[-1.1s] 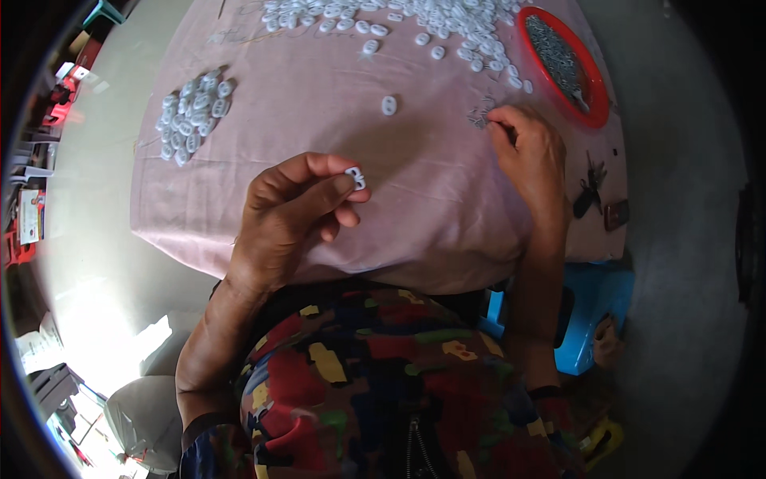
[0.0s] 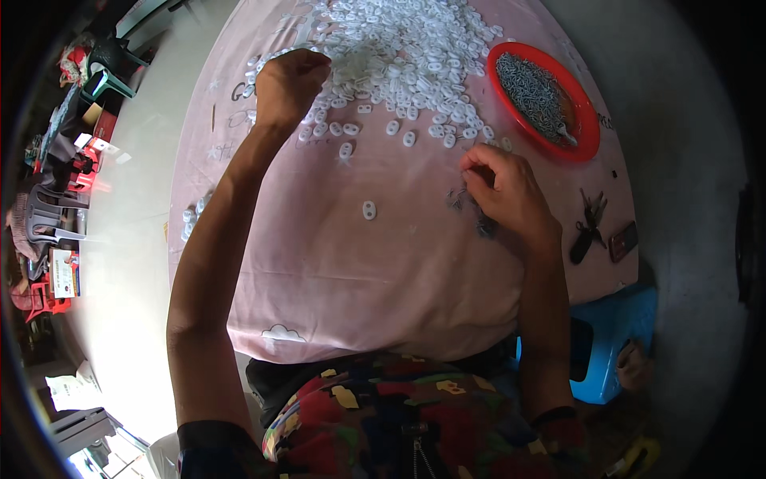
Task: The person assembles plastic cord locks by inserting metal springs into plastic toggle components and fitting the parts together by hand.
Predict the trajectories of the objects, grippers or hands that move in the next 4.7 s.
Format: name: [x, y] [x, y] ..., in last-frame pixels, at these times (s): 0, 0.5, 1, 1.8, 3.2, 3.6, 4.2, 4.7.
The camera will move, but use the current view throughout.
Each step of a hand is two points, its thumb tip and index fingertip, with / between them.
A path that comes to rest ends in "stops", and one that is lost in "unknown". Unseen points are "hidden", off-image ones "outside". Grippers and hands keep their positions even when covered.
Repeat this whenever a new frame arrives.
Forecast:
small metal spring: hidden hidden hidden hidden hidden [445, 187] [367, 257] [362, 260]
left hand: [324, 69]/[326, 64] [393, 111]/[390, 104] [396, 111]/[397, 105] [395, 150]/[401, 141] [366, 259]/[368, 249] [365, 261]/[369, 247] [348, 272]/[354, 253] [353, 272]/[361, 258]
right hand: [472, 172]/[475, 166] [467, 174]/[471, 169] [466, 175]/[470, 170] [479, 161]/[481, 153] [482, 171]/[479, 165] [457, 190]/[448, 184] [382, 253]/[370, 250] [373, 262]/[364, 247]

